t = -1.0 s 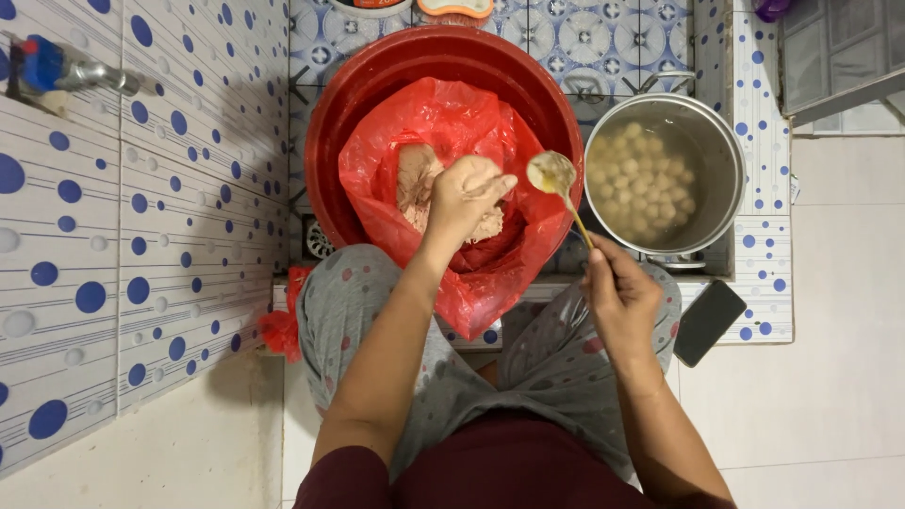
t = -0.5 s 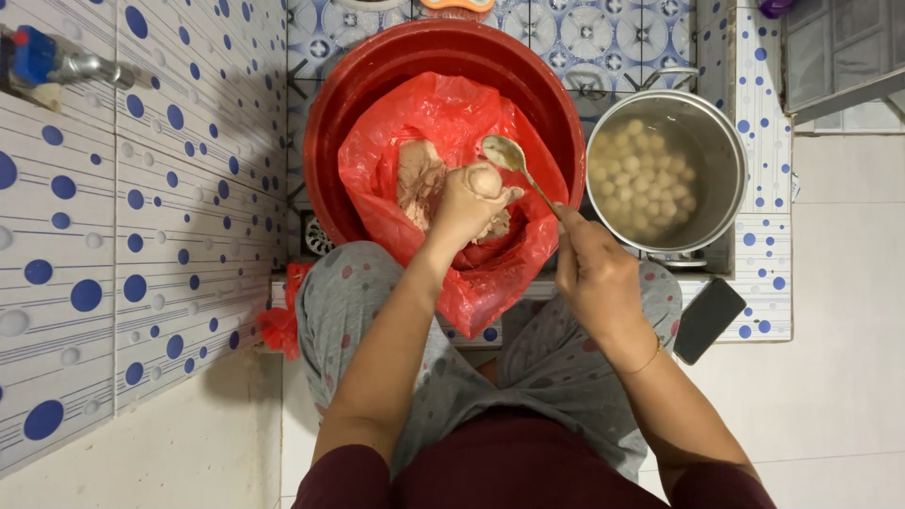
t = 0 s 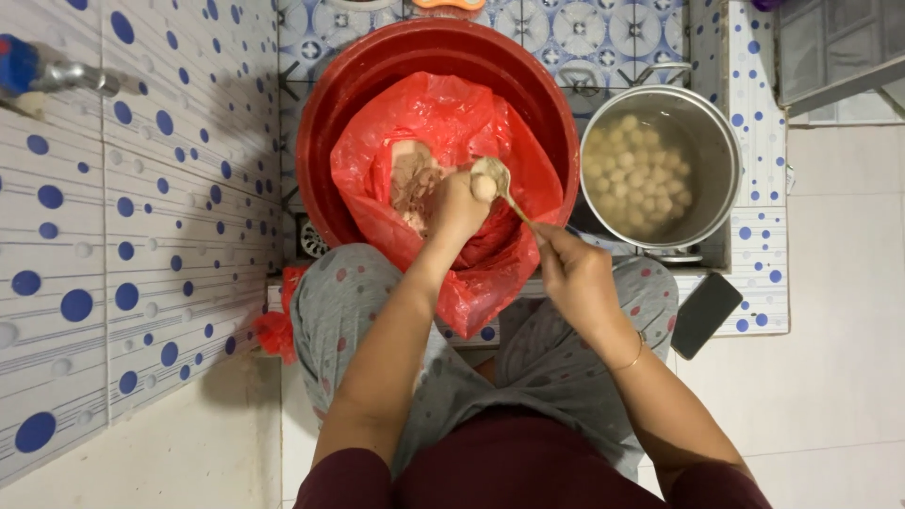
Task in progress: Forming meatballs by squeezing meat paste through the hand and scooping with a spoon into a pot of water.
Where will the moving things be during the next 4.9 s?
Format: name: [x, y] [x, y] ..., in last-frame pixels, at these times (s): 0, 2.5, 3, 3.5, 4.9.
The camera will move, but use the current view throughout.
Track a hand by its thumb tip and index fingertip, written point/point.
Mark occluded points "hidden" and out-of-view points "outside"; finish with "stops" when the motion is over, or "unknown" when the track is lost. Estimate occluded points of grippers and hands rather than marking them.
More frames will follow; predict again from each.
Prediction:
gold metal spoon: [509, 199] hidden hidden hidden [508, 219]
handful of meat paste: [467, 198] [467, 176] [464, 171] [461, 166] [455, 165]
left hand: [485, 190]/[484, 191] [475, 183]/[475, 176] [475, 179]/[476, 173] [479, 164]/[472, 162] [479, 154]/[467, 138]

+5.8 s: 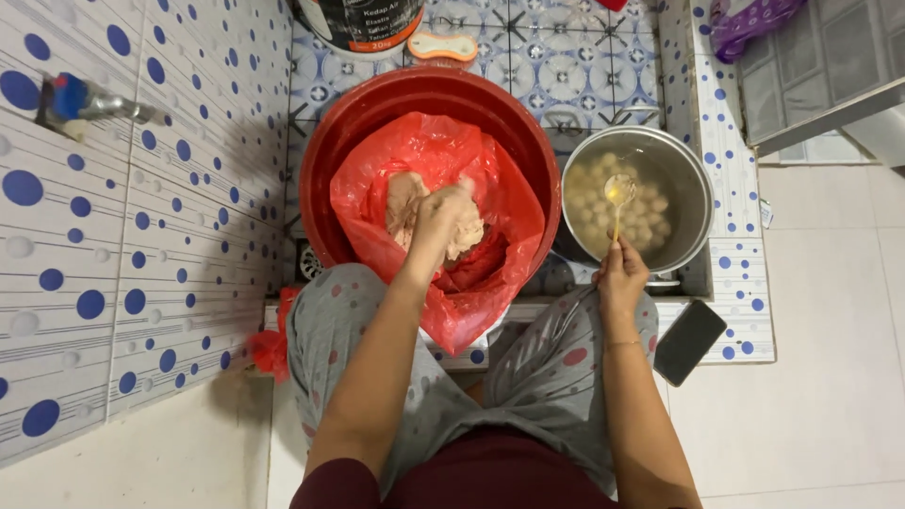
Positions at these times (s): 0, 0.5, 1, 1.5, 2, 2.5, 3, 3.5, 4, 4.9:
gold metal spoon: [618, 209] [618, 210] [607, 208] [605, 208] [603, 208] [606, 209] [606, 207] [557, 194] [495, 191] [614, 199]
handful of meat paste: [458, 219] [459, 221] [446, 206] [453, 206] [455, 206] [459, 217] [455, 215] [459, 203] [457, 214] [435, 219]
raw meatball: hidden hidden hidden hidden hidden hidden hidden hidden [455, 198] [599, 178]
left hand: [462, 181]/[474, 203] [489, 207]/[473, 214] [474, 192]/[464, 186] [476, 196]/[466, 199] [486, 207]/[473, 194] [471, 194]/[473, 203] [486, 205]/[472, 207] [494, 200]/[480, 185] [490, 215]/[477, 208] [460, 225]/[457, 223]
right hand: [616, 241]/[612, 229] [616, 241]/[611, 229] [607, 241]/[603, 230] [604, 241]/[600, 229] [605, 242]/[600, 230] [607, 242]/[601, 230] [607, 242]/[601, 230] [578, 235]/[574, 222] [528, 233]/[520, 219] [630, 227]/[625, 226]

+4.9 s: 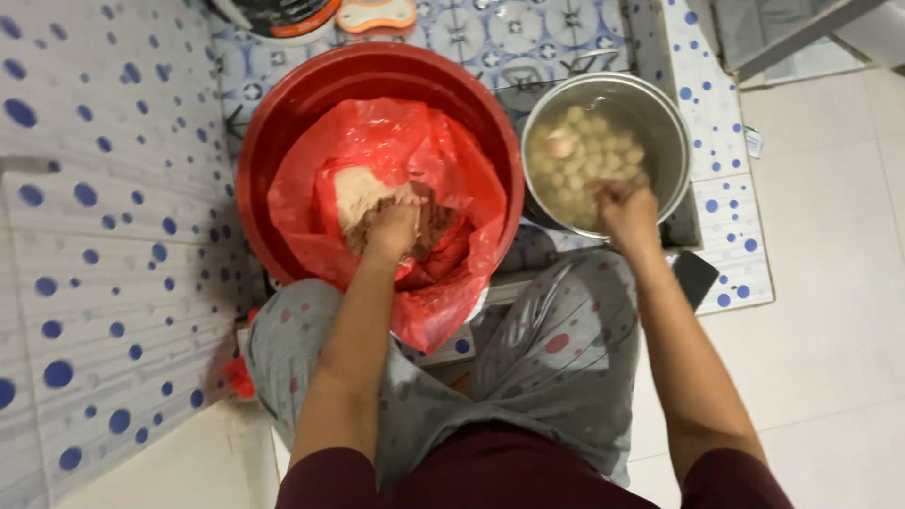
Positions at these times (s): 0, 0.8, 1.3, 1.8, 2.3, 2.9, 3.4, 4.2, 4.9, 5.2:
gold metal spoon: [578, 164] [633, 169] [601, 192] [596, 182] [568, 193] stops
handful of meat paste: [393, 215] [395, 220] [414, 219] [392, 220] [398, 219] [382, 210] [389, 220] [397, 214] [393, 224] [399, 227]
left hand: [420, 217]/[418, 215] [409, 235]/[398, 235] [429, 208]/[418, 209] [407, 193]/[393, 190] [416, 197]/[410, 202] [419, 195]/[400, 191] [372, 174]/[403, 201] [422, 194]/[400, 213] [425, 207]/[407, 220] [417, 197]/[414, 210]
right hand: [599, 192]/[594, 191] [647, 153]/[648, 155] [619, 205]/[613, 202] [617, 209]/[612, 198] [585, 222]/[583, 211] stops

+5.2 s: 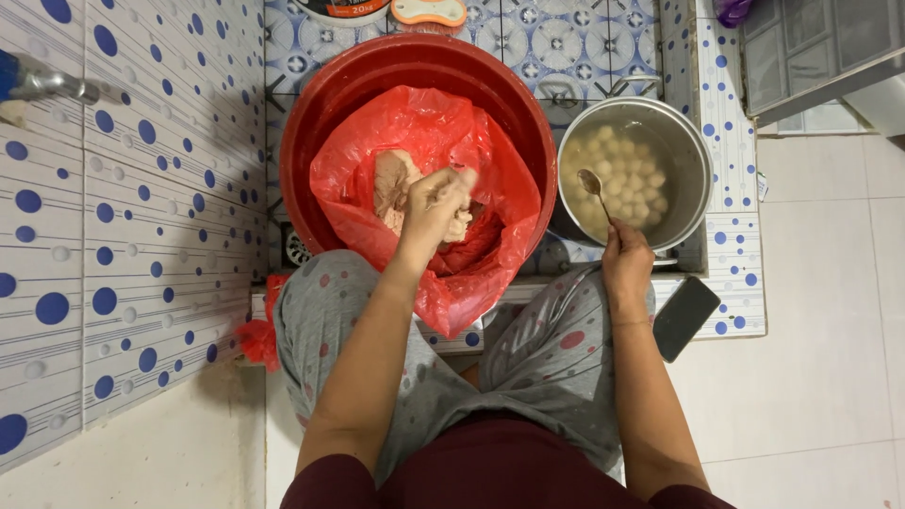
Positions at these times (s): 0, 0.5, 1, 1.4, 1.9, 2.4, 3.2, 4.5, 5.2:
gold metal spoon: [600, 198] [598, 198] [599, 198] [613, 192] [549, 185] [488, 186] [574, 207] [502, 234] [516, 223]
handful of meat paste: [450, 206] [444, 203] [451, 195] [446, 202] [452, 191] [454, 204] [460, 210] [459, 209] [464, 232]
raw meatball: hidden hidden hidden hidden hidden [451, 190] [556, 182] hidden hidden
left hand: [473, 180]/[466, 192] [474, 191]/[460, 200] [481, 186]/[472, 181] [474, 190]/[460, 201] [493, 196]/[478, 178] [481, 203]/[471, 201] [463, 203]/[469, 207] [473, 202]/[468, 185] [466, 166]/[464, 199]
right hand: [613, 226]/[611, 216] [612, 226]/[610, 217] [612, 227]/[611, 217] [626, 230]/[625, 219] [579, 231]/[573, 216] [530, 234]/[519, 219] [594, 234]/[590, 239] [530, 266]/[521, 255] [550, 264]/[540, 247]

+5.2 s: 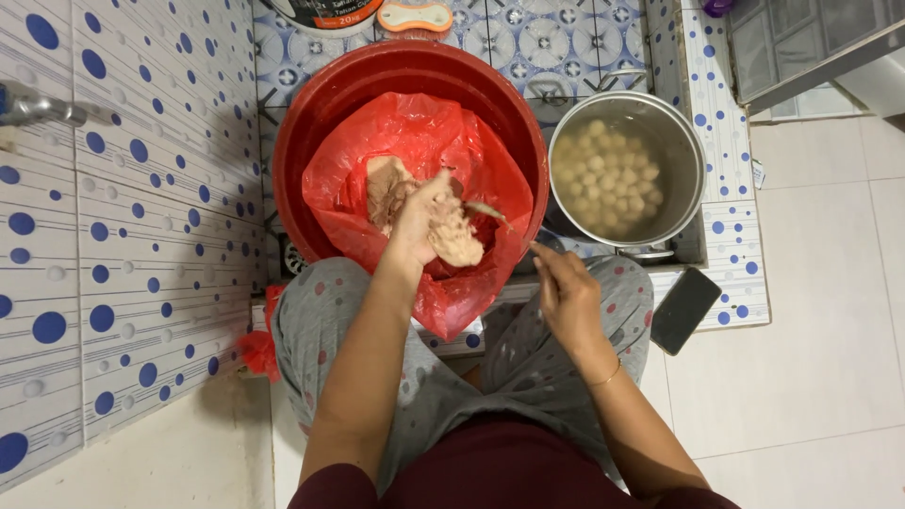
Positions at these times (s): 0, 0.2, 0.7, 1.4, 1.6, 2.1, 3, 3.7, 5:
gold metal spoon: [503, 222] [494, 250] [510, 246] [574, 199] stops
handful of meat paste: [451, 233] [455, 222] [471, 195] [450, 201] [447, 206] [449, 211] [448, 217] [450, 210] [451, 208]
left hand: [449, 167]/[449, 200] [441, 164]/[447, 189] [510, 208]/[498, 192] [441, 168]/[445, 198] [436, 172]/[442, 202] [479, 207]/[467, 204] [473, 212]/[462, 218] [478, 209]/[472, 202] [471, 191]/[466, 205]
right hand: [539, 260]/[528, 244] [525, 272]/[516, 267] [537, 263]/[527, 259] [586, 237]/[581, 226] stops

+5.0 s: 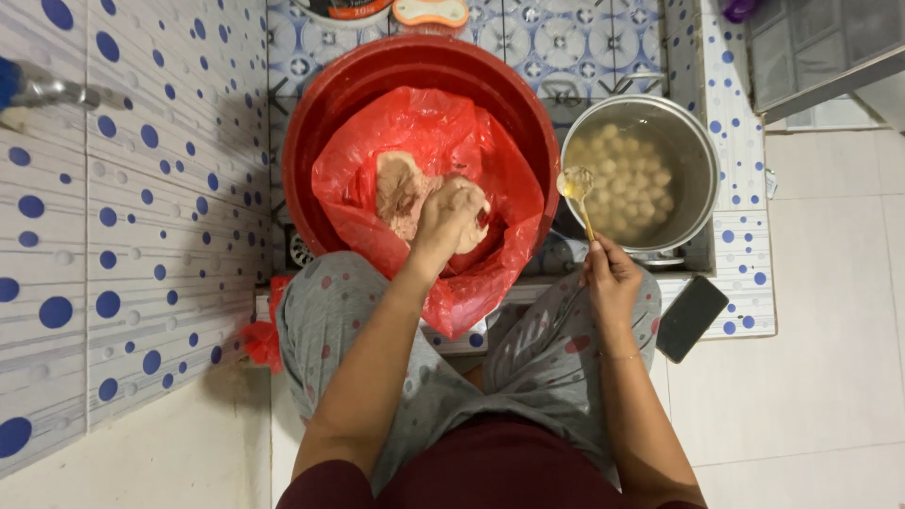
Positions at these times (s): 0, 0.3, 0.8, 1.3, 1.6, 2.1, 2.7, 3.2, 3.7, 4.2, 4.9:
gold metal spoon: [583, 205] [554, 202] [503, 202] [498, 229] [565, 217] [612, 200] [542, 223] [519, 258] [470, 311] [468, 371] [561, 273]
handful of meat paste: [464, 209] [462, 205] [465, 220] [457, 221] [464, 212] [463, 207] [462, 215] [481, 214] [409, 238] [424, 272] [416, 200]
raw meatball: hidden hidden [464, 208] [476, 214] [546, 192] hidden hidden hidden hidden hidden hidden
left hand: [484, 193]/[479, 207] [497, 205]/[484, 193] [499, 212]/[488, 217] [470, 215]/[473, 214] [469, 213]/[472, 213] [475, 211]/[470, 214] [488, 200]/[467, 206] [514, 229]/[513, 215] [417, 220]/[408, 220] [415, 233]/[408, 270] [448, 193]/[433, 191]
right hand: [595, 244]/[592, 232] [579, 246]/[574, 232] [542, 251]/[531, 236] [530, 258]/[521, 251] [591, 245]/[585, 257] [629, 219]/[625, 214] [571, 249]/[566, 250] [542, 279]/[535, 269] [498, 329]/[487, 323] [506, 387]/[489, 380] [588, 305]/[580, 295]

